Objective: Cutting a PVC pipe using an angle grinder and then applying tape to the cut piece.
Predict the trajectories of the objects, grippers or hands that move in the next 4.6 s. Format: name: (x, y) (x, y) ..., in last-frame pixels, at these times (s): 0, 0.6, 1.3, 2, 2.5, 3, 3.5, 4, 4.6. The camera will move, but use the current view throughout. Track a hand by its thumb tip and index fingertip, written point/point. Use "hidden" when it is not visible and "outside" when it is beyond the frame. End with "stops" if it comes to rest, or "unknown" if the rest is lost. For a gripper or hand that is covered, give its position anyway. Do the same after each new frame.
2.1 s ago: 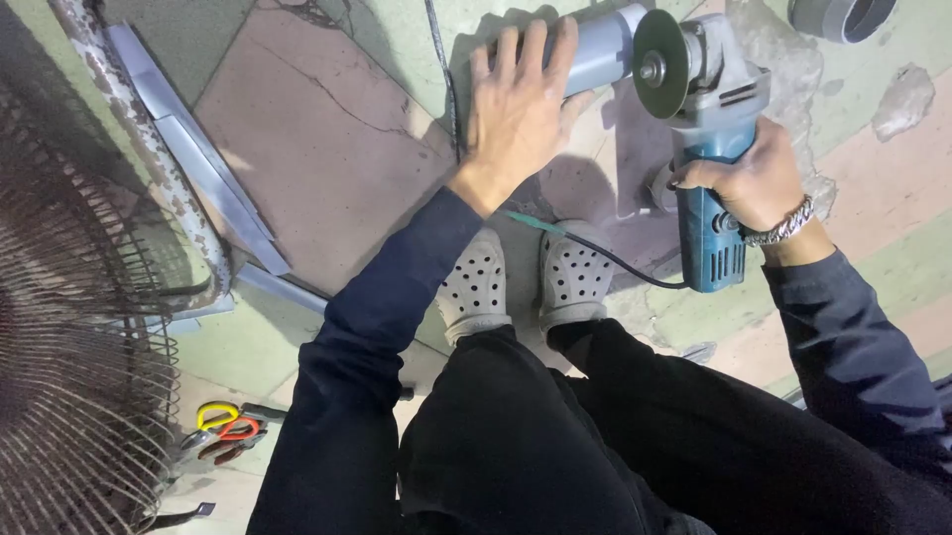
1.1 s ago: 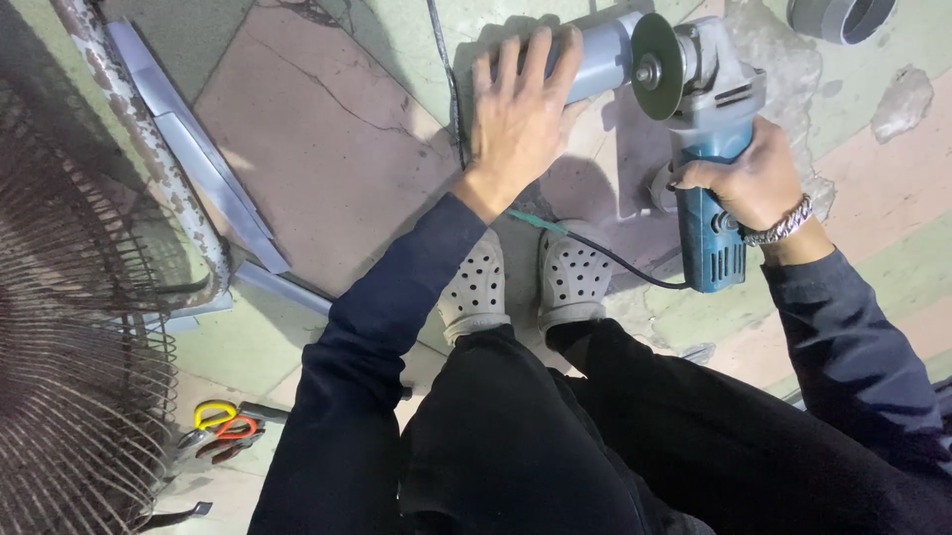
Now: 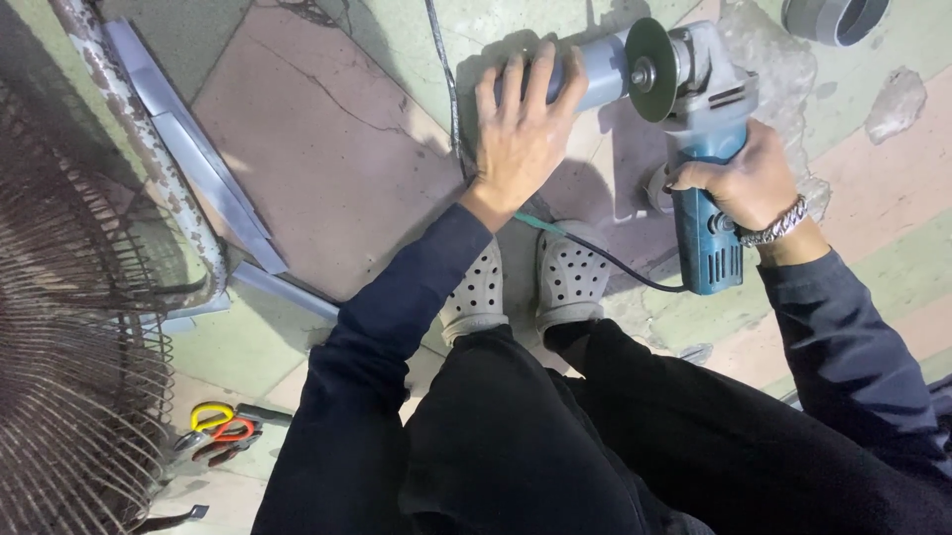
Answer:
blue angle grinder: (707, 153) (713, 156) (703, 173) (703, 172) (703, 168) (704, 166) stops
left hand: (557, 88)/(570, 48) (564, 108)/(568, 52) (566, 102)/(569, 36) (567, 103)/(571, 38) (567, 102)/(580, 44) (573, 107)/(585, 51) (558, 113)/(589, 62) (549, 116)/(590, 64) (547, 117)/(594, 71)
right hand: (682, 180)/(700, 141) (685, 187)/(694, 155) (681, 200)/(693, 161) (680, 197)/(693, 160) (679, 194)/(693, 159) (678, 193)/(689, 157) (678, 188)/(689, 155) (676, 185)/(689, 153) (672, 186)/(682, 156)

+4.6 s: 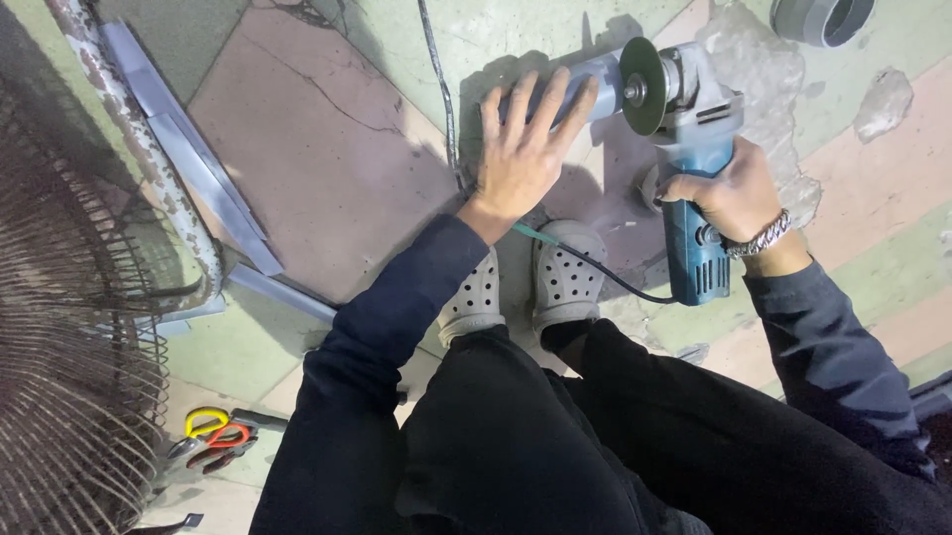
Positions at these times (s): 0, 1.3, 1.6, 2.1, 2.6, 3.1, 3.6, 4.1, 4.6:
left hand: (544, 123)/(590, 79) (578, 111)/(569, 45) (580, 109)/(567, 44) (581, 109)/(568, 44) (581, 111)/(574, 47) (578, 117)/(577, 57) (576, 114)/(574, 62) (549, 121)/(584, 79) (549, 117)/(584, 85)

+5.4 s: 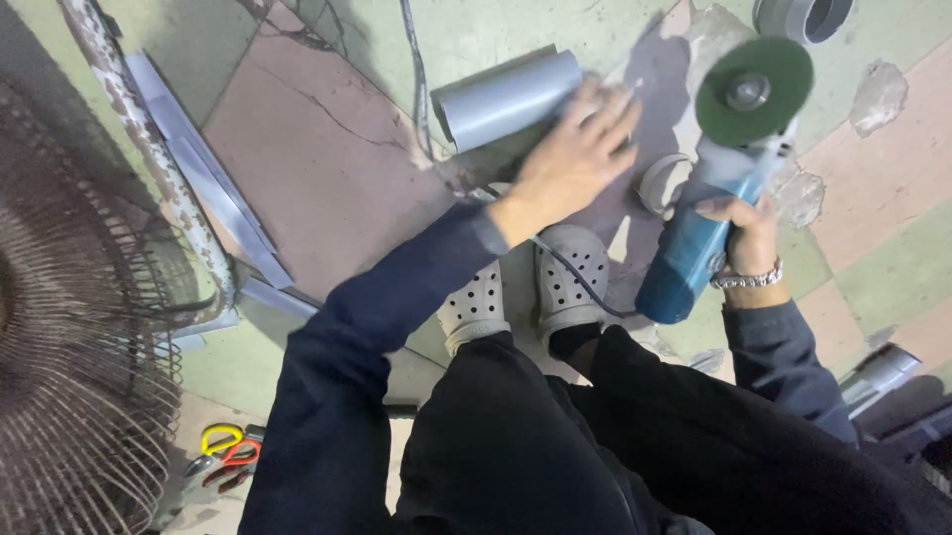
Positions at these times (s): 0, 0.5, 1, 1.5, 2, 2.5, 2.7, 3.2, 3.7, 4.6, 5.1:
blue angle grinder: (720, 181) (772, 223) (773, 202) (586, 80) (452, 40) (458, 67) stops
grey PVC pipe section: (507, 101) (507, 101) (507, 101) (718, 165) (742, 160) (647, 182) (554, 173) (586, 223) (559, 196) (544, 271) (544, 271)
roll of white tape: (666, 184) (666, 184) hidden hidden hidden hidden (622, 185) (618, 204) (631, 188) (601, 224) (610, 218)
left hand: (595, 172)/(623, 141) (698, 301)/(745, 258) (719, 296)/(712, 208) (548, 189)/(517, 120) (506, 146)/(444, 91) (674, 251)/(613, 154) (601, 220)/(577, 157) (587, 262)/(603, 190) (578, 212)/(557, 160) (609, 184)/(640, 176) (614, 187)/(642, 173)
right hand: (711, 210)/(708, 163) (766, 241)/(747, 209) (754, 222)/(751, 202) (683, 178)/(753, 158) (673, 196)/(713, 173) (665, 232)/(643, 176) (677, 209)/(679, 196) (650, 240)/(637, 227) (640, 236)/(639, 221) (625, 270)/(609, 261) (629, 257)/(620, 245)

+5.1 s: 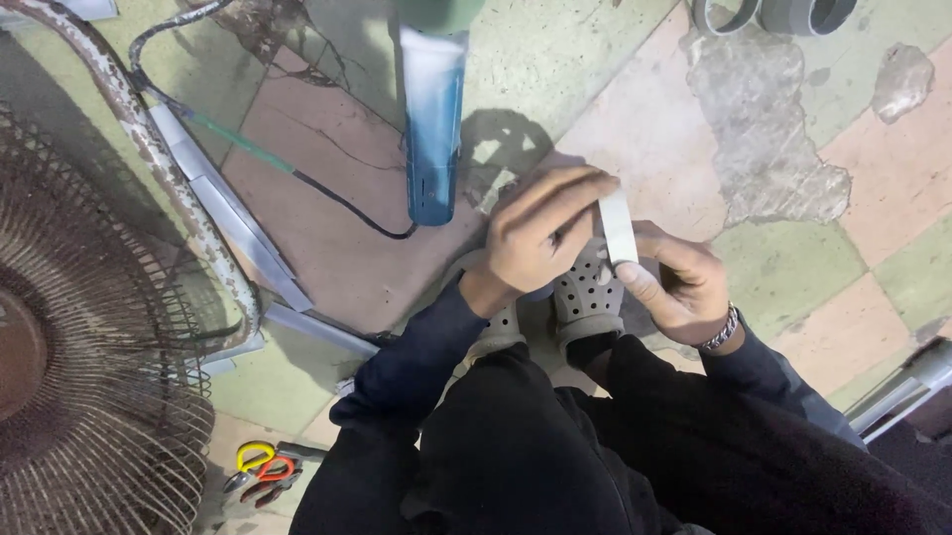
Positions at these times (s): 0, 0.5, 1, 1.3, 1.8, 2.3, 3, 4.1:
grey PVC pipe section: (532, 286) (532, 286) (532, 286) (532, 286) (550, 219) (566, 218) (572, 221) (566, 251)
roll of white tape: (617, 229) (643, 212) (638, 210) (649, 216) (635, 239) (642, 239) (644, 237) (672, 242)
left hand: (593, 201)/(615, 187) (604, 231)/(623, 224) (594, 228)/(603, 221) (593, 225)/(604, 217) (577, 240)/(544, 173) (594, 247)/(571, 161) (597, 252)/(578, 167) (587, 240)/(582, 191)
right hand: (619, 268)/(610, 256) (622, 255)/(621, 243) (612, 247)/(617, 234) (612, 224)/(619, 217) (606, 226)/(606, 231) (609, 226)/(610, 230) (614, 222)/(619, 230) (634, 241)/(652, 216)

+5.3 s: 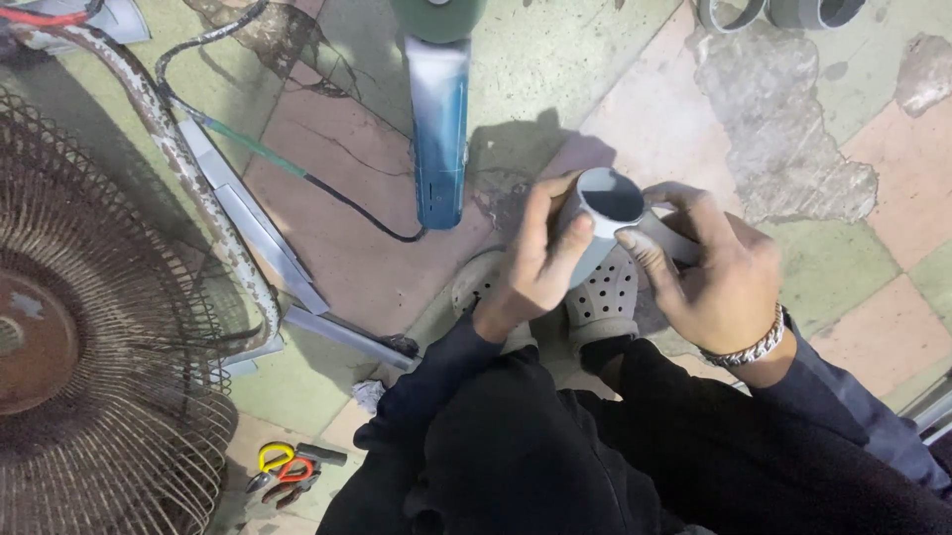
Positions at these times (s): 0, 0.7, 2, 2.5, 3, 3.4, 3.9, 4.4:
grey PVC pipe section: (597, 226) (578, 234) (592, 231) (588, 250) (602, 243) (600, 218) (584, 238) (580, 233)
roll of white tape: (672, 226) (699, 218) (699, 232) (715, 225) (702, 228) (698, 212) (734, 212) (737, 230)
left hand: (591, 222)/(594, 177) (591, 238)/(572, 173) (614, 240)/(583, 180) (597, 258)/(579, 188) (595, 235)/(611, 179) (639, 258)/(583, 180) (601, 258)/(570, 184) (598, 249)/(551, 175)
right hand: (625, 230)/(659, 189) (652, 240)/(658, 218) (655, 240)/(672, 228) (657, 248)/(681, 222) (640, 238)/(673, 199) (657, 243)/(666, 187) (685, 248)/(684, 241) (680, 243)/(707, 282)

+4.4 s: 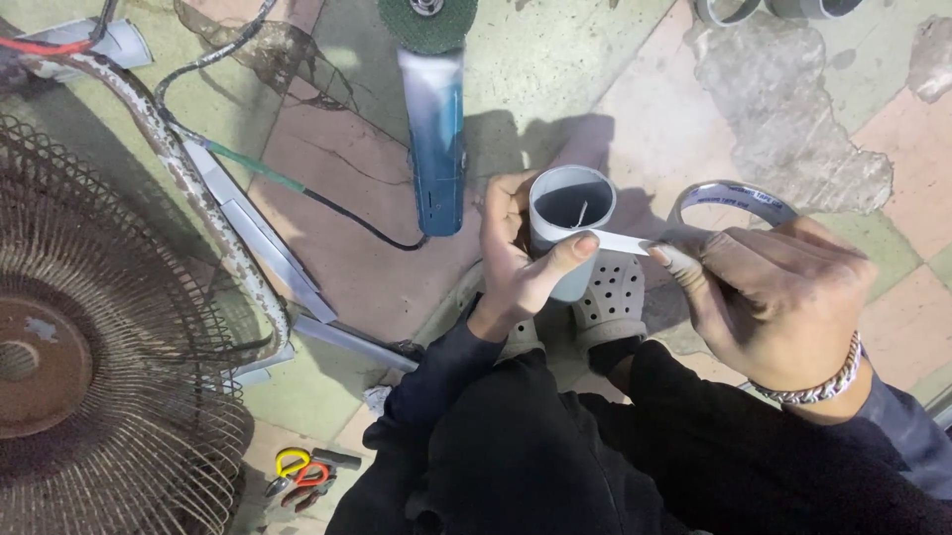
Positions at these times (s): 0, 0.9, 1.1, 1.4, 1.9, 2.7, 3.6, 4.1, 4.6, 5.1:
grey PVC pipe section: (570, 232) (549, 228) (552, 242) (555, 250) (566, 258) (565, 259) (573, 238) (554, 234) (558, 248) (573, 256)
roll of white tape: (730, 223) (733, 226) (733, 220) (720, 211) (710, 207) (701, 214) (688, 211) (692, 213) (707, 212) (690, 218)
left hand: (590, 247)/(541, 174) (574, 230)/(535, 160) (576, 246)/(544, 171) (568, 261)/(555, 178) (568, 276)/(574, 189) (561, 278)/(573, 190) (595, 249)/(562, 182) (582, 255)/(543, 179) (566, 268)/(562, 192) (577, 275)/(579, 187)
right hand: (673, 238)/(702, 277) (679, 236)/(688, 243) (673, 223)/(689, 228) (659, 217)/(679, 224) (649, 217)/(678, 232) (645, 224)/(664, 224) (636, 230)/(641, 224) (640, 239)/(647, 199) (652, 241)/(670, 260) (629, 231)/(655, 243)

